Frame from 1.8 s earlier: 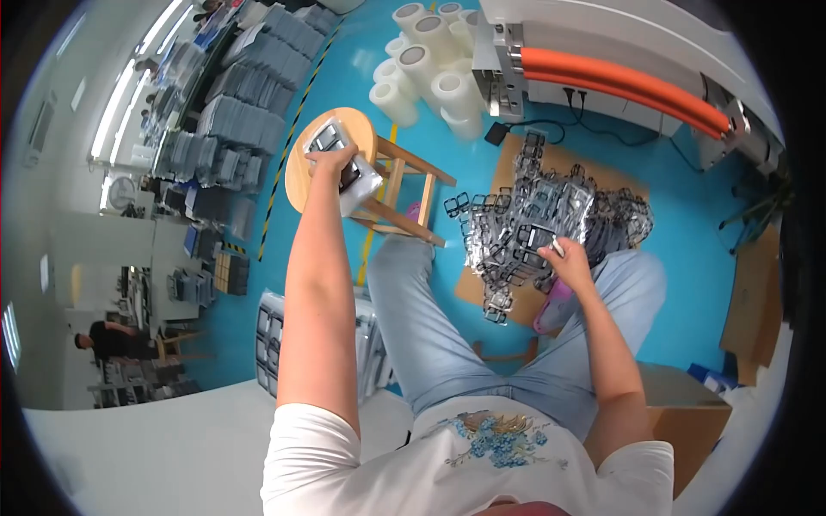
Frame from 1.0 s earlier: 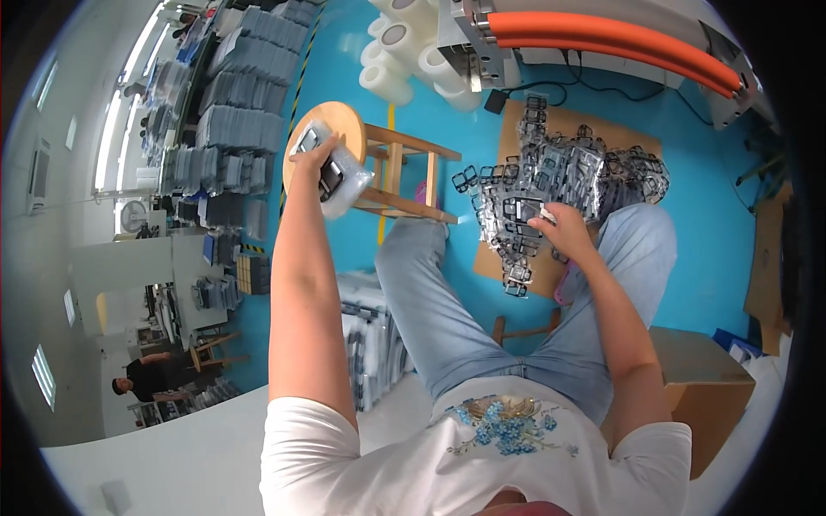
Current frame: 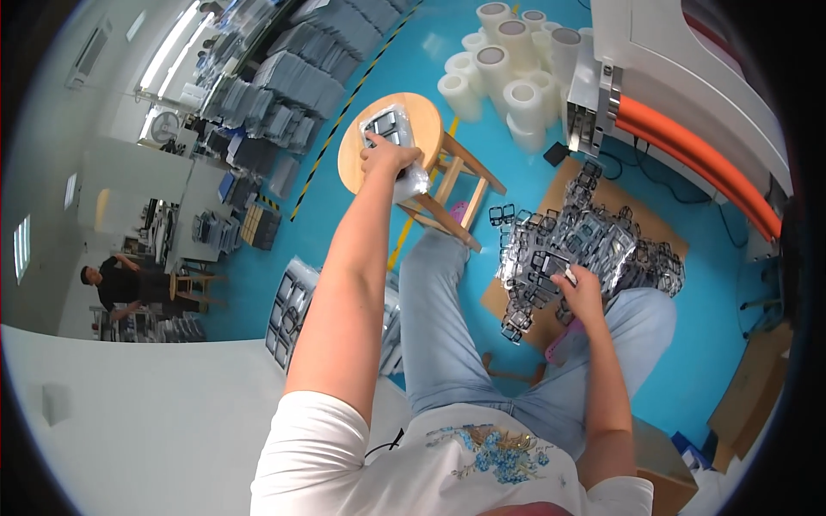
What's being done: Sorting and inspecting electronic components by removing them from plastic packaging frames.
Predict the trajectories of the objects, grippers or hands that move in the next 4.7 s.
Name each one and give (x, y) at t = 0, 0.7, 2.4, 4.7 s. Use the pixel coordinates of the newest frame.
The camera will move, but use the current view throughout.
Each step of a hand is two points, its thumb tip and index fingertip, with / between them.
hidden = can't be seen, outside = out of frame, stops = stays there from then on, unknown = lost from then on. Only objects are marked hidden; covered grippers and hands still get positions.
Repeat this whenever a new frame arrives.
stack of clear film sheets with black frames: (394, 148) (384, 144) (381, 122) (381, 152)
long clear film strip with black frames: (551, 268) (546, 264) (548, 267) (525, 265)
small white-handled knife: (569, 275) (568, 271) (568, 273) (545, 269)
left hand: (417, 157)/(362, 135) (371, 150)/(355, 141) (383, 155)/(359, 125) (386, 129)/(373, 143)
right hand: (553, 279)/(569, 282) (552, 276)/(568, 277) (552, 280)/(567, 281) (533, 276)/(546, 276)

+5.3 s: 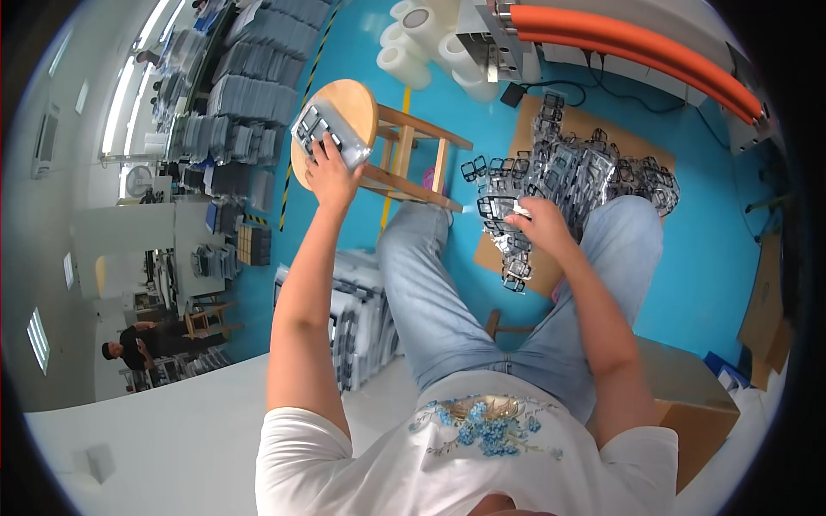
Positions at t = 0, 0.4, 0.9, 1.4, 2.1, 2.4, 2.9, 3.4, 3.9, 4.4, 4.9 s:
long clear film strip with black frames: (498, 210) (500, 211) (498, 213) (503, 214) (385, 168) (389, 169) (383, 184) (374, 194) (377, 193) (387, 175) (376, 188)
small white-handled knife: (520, 209) (522, 210) (518, 212) (529, 215) (298, 75) (374, 84) (384, 115) (347, 179) (394, 158) (323, 76) (348, 175)
left hand: (367, 167)/(326, 136) (354, 164)/(328, 133) (351, 168)/(331, 130) (402, 175)/(376, 147) (374, 184)/(363, 177) (380, 180)/(352, 174) (369, 191)/(340, 173) (362, 195)/(343, 168) (363, 204)/(338, 178) (351, 185)/(330, 177) (361, 190)/(340, 167)
right hand: (508, 221)/(522, 215) (508, 221)/(524, 215) (506, 221)/(524, 217) (513, 226)/(527, 220) (290, 101)/(305, 92) (357, 110)/(386, 96) (375, 116)/(394, 121) (362, 169)/(346, 174) (395, 181)/(392, 168) (316, 95)/(330, 89) (362, 168)/(346, 171)

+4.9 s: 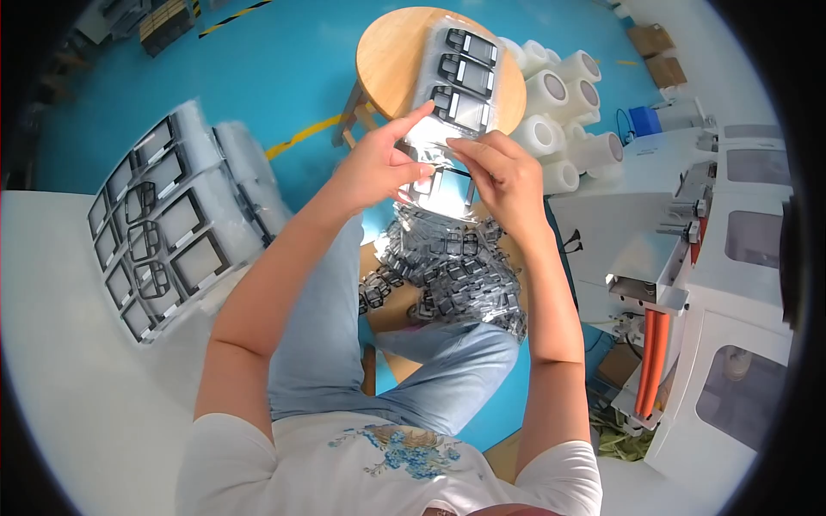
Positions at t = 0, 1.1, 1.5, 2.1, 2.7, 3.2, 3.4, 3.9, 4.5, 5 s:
long clear film strip with black frames: (441, 188) (449, 196) (439, 192) (449, 201) (455, 189) (443, 189) (437, 192) (482, 193) (442, 191) (433, 194)
small white-handled knife: (445, 146) (554, 78) (459, 152) (541, 208) (557, 77) (450, 142) (431, 142) (586, 200) (529, 126) (430, 145)
left hand: (432, 173)/(427, 110) (429, 178)/(420, 124) (428, 172)/(424, 112) (429, 182)/(426, 117) (439, 173)/(426, 113) (435, 172)/(427, 112) (437, 172)/(425, 111) (440, 231)/(454, 204) (434, 173)/(430, 116) (432, 171)/(429, 114)
right hand: (466, 163)/(455, 144) (523, 66)/(528, 79) (480, 168)/(470, 148) (508, 221)/(516, 202) (525, 68)/(530, 74) (473, 160)/(464, 143) (465, 165)/(449, 150) (532, 191)/(539, 191) (524, 130)/(520, 121) (466, 169)/(453, 152)

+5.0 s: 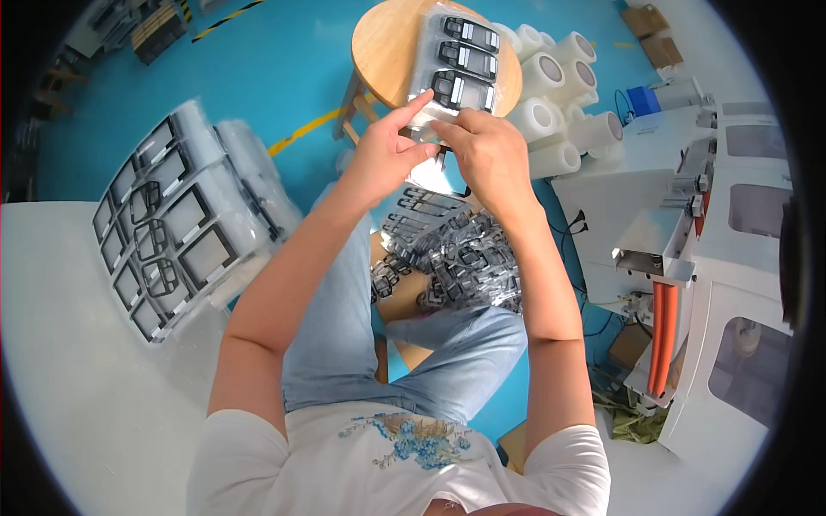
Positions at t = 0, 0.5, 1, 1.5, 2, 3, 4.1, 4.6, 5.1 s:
long clear film strip with black frames: (434, 175) (490, 165) (448, 169) (440, 172) (468, 179) (440, 176) (437, 164) (438, 169) (449, 209)
small white-handled knife: (427, 128) (605, 165) (534, 74) (429, 129) (551, 197) (430, 127) (480, 113) (476, 117) (472, 122)
left hand: (431, 153)/(425, 99) (443, 200)/(450, 175) (425, 158)/(416, 96) (434, 159)/(425, 101) (441, 207)/(450, 157) (436, 152)/(426, 96) (430, 155)/(422, 94) (426, 158)/(421, 98) (434, 184)/(428, 133)
right hand: (464, 149)/(450, 133) (548, 147)/(548, 145) (530, 82)/(522, 83) (460, 146)/(448, 131) (504, 180)/(517, 185) (462, 149)/(449, 130) (500, 122)/(493, 108) (519, 165)/(515, 157) (567, 33)/(559, 39)

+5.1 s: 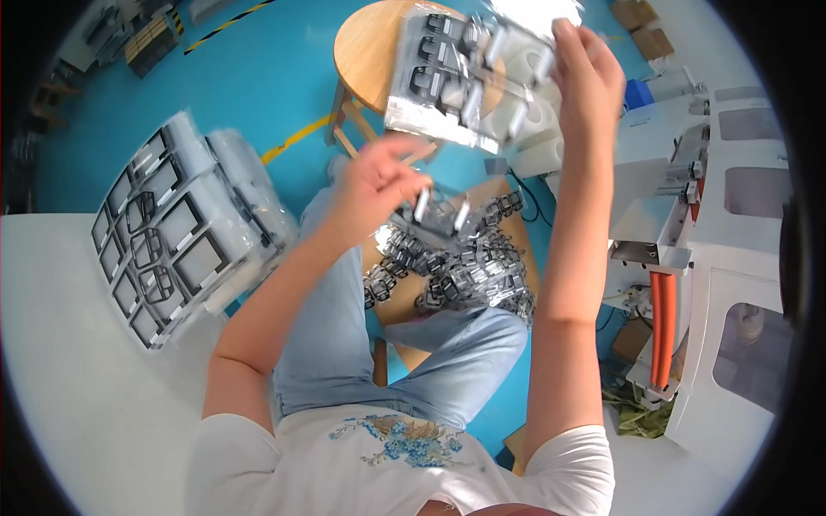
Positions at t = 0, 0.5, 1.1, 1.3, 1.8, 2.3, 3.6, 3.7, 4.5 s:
stack of clear film sheets with black frames: (439, 75) (439, 75) (439, 75) (439, 75) (439, 75) (439, 75) (410, 41) (405, 39) (397, 37)
long clear film strip with black frames: (441, 209) (432, 173) (437, 182) (457, 176) (429, 171) (427, 175) (442, 305) (445, 306) (547, 276)
small white-handled knife: (463, 122) (459, 126) (535, 176) (520, 208) (527, 63) hidden (469, 324) (470, 325) hidden
left hand: (426, 184)/(420, 135) (420, 154)/(413, 101) (424, 160)/(416, 106) (432, 191)/(435, 148) (427, 151)/(417, 99) (426, 149)/(413, 98) (410, 80)/(447, 26) (408, 77)/(445, 23) (475, 271)/(478, 258)
right hand: (552, 27)/(546, 34) (479, 136)/(473, 120) (513, 187)/(522, 174) (484, 201)/(490, 193) (518, 70)/(516, 67) (451, 145)/(441, 134) (450, 322)/(460, 327) (451, 322)/(461, 327) (706, 97)/(679, 91)

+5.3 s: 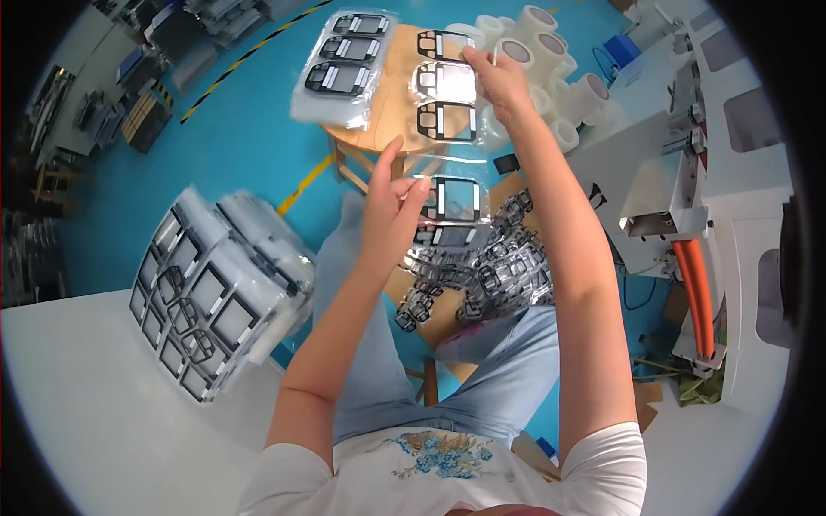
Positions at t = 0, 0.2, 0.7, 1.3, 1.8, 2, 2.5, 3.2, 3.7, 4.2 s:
small white-handled knife: (494, 57) (487, 55) (432, 156) (511, 198) (478, 46) (501, 81) (413, 159) (431, 155) (444, 152) (516, 163)
right hand: (461, 43)/(459, 57) (471, 62)/(482, 66) (454, 166)/(444, 156) (484, 205)/(494, 191) (451, 58)/(465, 58) (489, 90)/(490, 88) (447, 169)/(428, 158) (470, 52)/(475, 62) (465, 161)/(453, 149) (505, 184)/(507, 169)

